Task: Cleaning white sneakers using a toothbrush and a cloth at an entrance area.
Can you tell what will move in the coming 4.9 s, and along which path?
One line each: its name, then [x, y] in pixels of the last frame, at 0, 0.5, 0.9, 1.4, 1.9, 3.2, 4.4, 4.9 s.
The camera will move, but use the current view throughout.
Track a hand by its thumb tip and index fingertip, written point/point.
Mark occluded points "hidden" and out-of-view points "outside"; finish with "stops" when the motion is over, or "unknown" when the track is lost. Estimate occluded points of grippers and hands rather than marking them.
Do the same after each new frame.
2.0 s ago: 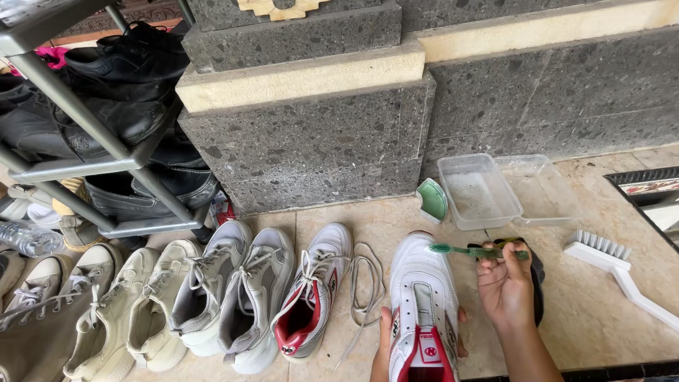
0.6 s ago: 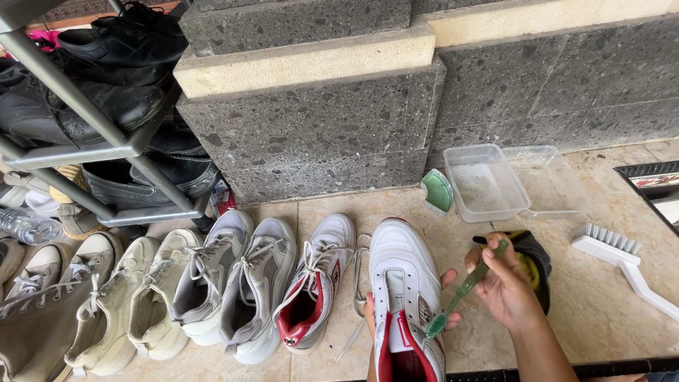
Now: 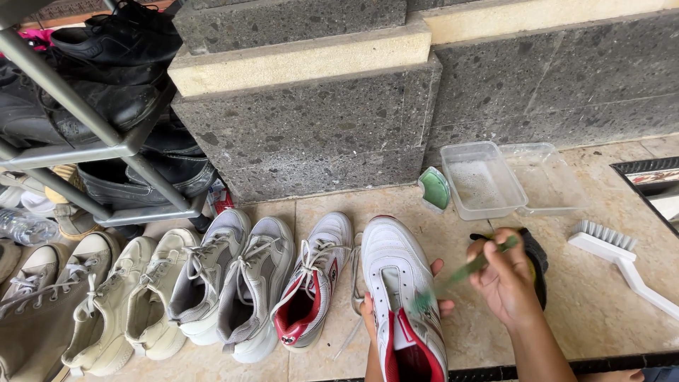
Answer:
white and red unlaced sneaker: [401, 300] [404, 301] [402, 301] [400, 302] [413, 301] [435, 309] [445, 310] [448, 306]
green toothbrush: [466, 272] [465, 281] [465, 290] [462, 259] [479, 254] [484, 275] [488, 253] [505, 234]
left hand: [368, 294]/[414, 257] [371, 292]/[416, 257] [374, 291]/[418, 258] [373, 293]/[415, 262] [370, 321]/[415, 291] [410, 289]/[418, 275] [448, 309]/[418, 258] [454, 316]/[426, 263]
right hand: [488, 249]/[496, 247] [483, 251]/[490, 246] [474, 256]/[482, 250] [487, 245]/[491, 242] [511, 240]/[522, 241] [507, 246]/[517, 243] [517, 248]/[539, 251] [541, 232]/[556, 240]

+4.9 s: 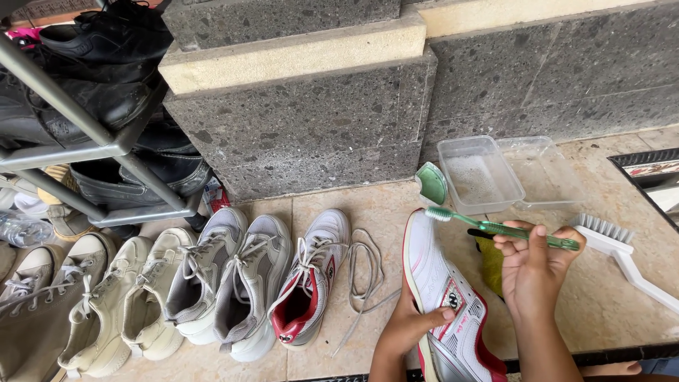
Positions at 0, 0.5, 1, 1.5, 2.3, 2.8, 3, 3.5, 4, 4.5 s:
white and red unlaced sneaker: [446, 302] [406, 301] [382, 301] [415, 303] [418, 280] [440, 295] [452, 298] [425, 293] [462, 301] [456, 305]
green toothbrush: [502, 229] [499, 226] [449, 248] [418, 224] stops
yellow and gray cloth: [491, 265] [491, 265] [491, 265] [509, 263] [505, 299] [482, 279] [486, 268] [494, 294] [505, 264] [508, 268]
left hand: [451, 312]/[423, 259] [399, 335]/[423, 285] [348, 324]/[407, 258] [384, 295]/[432, 259] [407, 290]/[434, 276] [467, 341]/[450, 279] [471, 344]/[459, 291] [439, 340]/[433, 289] [470, 364]/[464, 290] [459, 358]/[418, 270]
right hand: [539, 226]/[553, 234] [525, 227]/[540, 236] [457, 269]/[461, 267] [495, 272]/[512, 238] [495, 292]/[492, 291] [468, 284]/[479, 272] [472, 277]/[488, 267] [465, 309]/[479, 294] [497, 264]/[514, 255] [478, 266]/[498, 257]

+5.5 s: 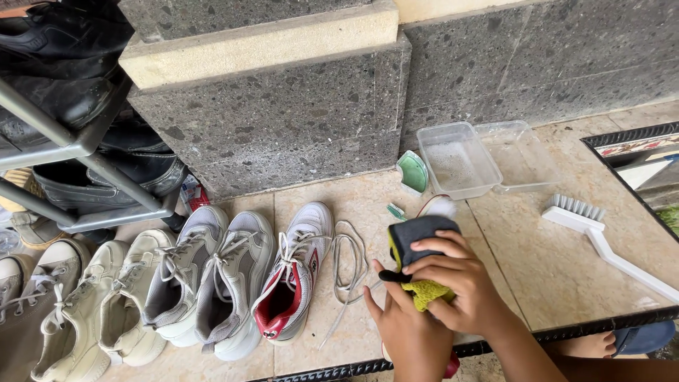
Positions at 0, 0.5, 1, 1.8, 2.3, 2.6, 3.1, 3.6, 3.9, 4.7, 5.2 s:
white and red unlaced sneaker: [437, 212] [426, 237] [409, 273] [424, 275] [432, 218] [399, 270] [385, 265] [387, 265] [389, 258] [404, 269] [406, 268]
green toothbrush: [398, 213] [398, 213] [398, 213] [398, 213] [398, 213] [398, 213] [398, 213] [398, 213] [433, 240] [445, 213] [445, 211]
yellow and gray cloth: [420, 260] [420, 278] [483, 253] [474, 251] [446, 269] [548, 226] [496, 259] [511, 246] stops
left hand: [435, 294]/[395, 266] [430, 296]/[354, 267] [424, 299]/[331, 270] [453, 299]/[365, 270] [461, 297]/[368, 270] [401, 296]/[329, 262] [381, 287]/[345, 251] [389, 281]/[355, 249] [387, 286]/[345, 249] [395, 284]/[386, 261] [394, 285]/[387, 262]
right hand: [424, 298]/[407, 280] [432, 272]/[409, 262] [492, 245]/[465, 245] [499, 246]/[485, 246] [502, 238]/[492, 238] [572, 222]/[563, 223] [478, 255]/[468, 234] [474, 248]/[460, 237] [448, 260]/[443, 248] [457, 234]/[453, 234] [459, 226]/[455, 224]

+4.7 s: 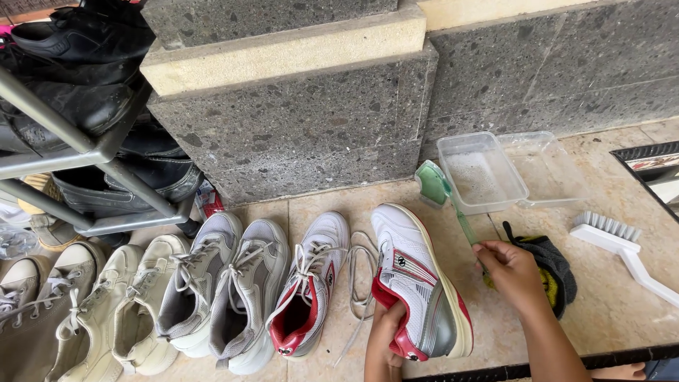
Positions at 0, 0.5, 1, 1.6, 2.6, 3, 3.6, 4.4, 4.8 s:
green toothbrush: [466, 227] [466, 225] [466, 226] [466, 224] [462, 229] [462, 234] [464, 236] [474, 238] [479, 236]
right hand: [477, 249]/[473, 248] [480, 241]/[475, 238] [481, 239]/[475, 232] [481, 239]/[476, 231] [479, 244]/[473, 235] [476, 254]/[471, 239] [477, 254]/[472, 247] [486, 252]/[481, 248] [496, 252]/[489, 247]

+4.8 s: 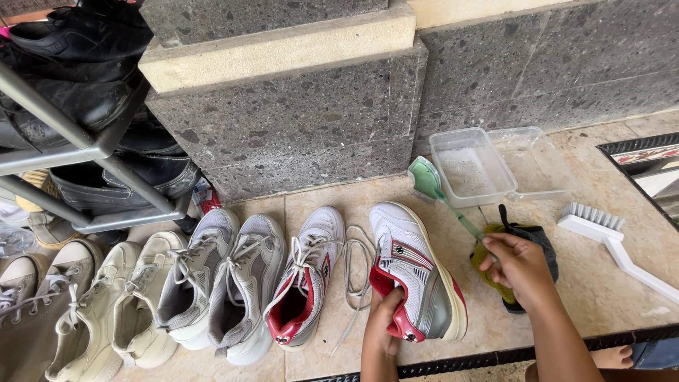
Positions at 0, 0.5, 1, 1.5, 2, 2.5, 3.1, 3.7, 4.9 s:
white and red unlaced sneaker: [416, 274] [417, 275] [401, 273] [406, 276] [433, 285] stops
green toothbrush: [469, 226] [464, 225] [481, 203] [504, 184] [513, 229] [495, 248] [481, 252] [479, 250] [487, 247]
left hand: [403, 292]/[395, 264] [408, 291]/[401, 270] [407, 286]/[362, 247] [431, 301]/[369, 256] [446, 309]/[401, 265] [434, 308]/[404, 261] [419, 290]/[394, 261] [418, 286]/[394, 263] [396, 277]/[397, 260]
right hand: [486, 242]/[480, 238] [483, 243]/[476, 239] [502, 231]/[498, 214] [511, 230]/[514, 209] [554, 217]/[538, 222] [521, 223]/[507, 235] [505, 225]/[489, 239] [477, 239]/[483, 237] [484, 237]/[487, 242]

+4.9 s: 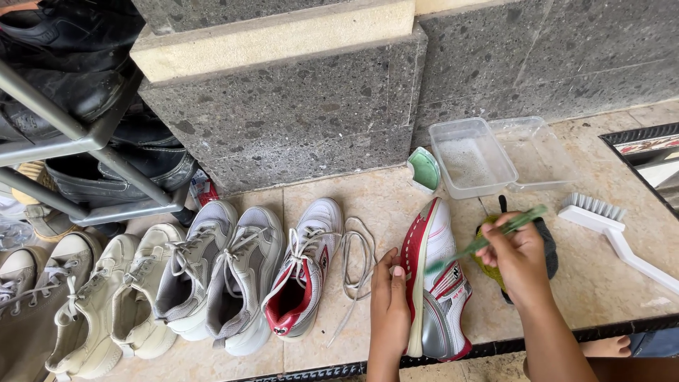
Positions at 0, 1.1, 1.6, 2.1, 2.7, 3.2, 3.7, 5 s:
green toothbrush: [487, 239] [490, 238] [496, 230] [495, 234] [490, 230] [491, 224] [488, 226] [480, 230]
left hand: [395, 268]/[396, 252] [414, 297]/[413, 251] [413, 297]/[414, 253] [412, 297]/[412, 254] [408, 301]/[408, 254] [405, 304]/[404, 254] stops
right hand: [485, 229]/[487, 233] [490, 229]/[497, 227] [501, 221]/[510, 224] [499, 221]/[509, 225] [498, 221]/[505, 226] [501, 217]/[501, 225] [495, 219]/[501, 230] [489, 223]/[492, 225]

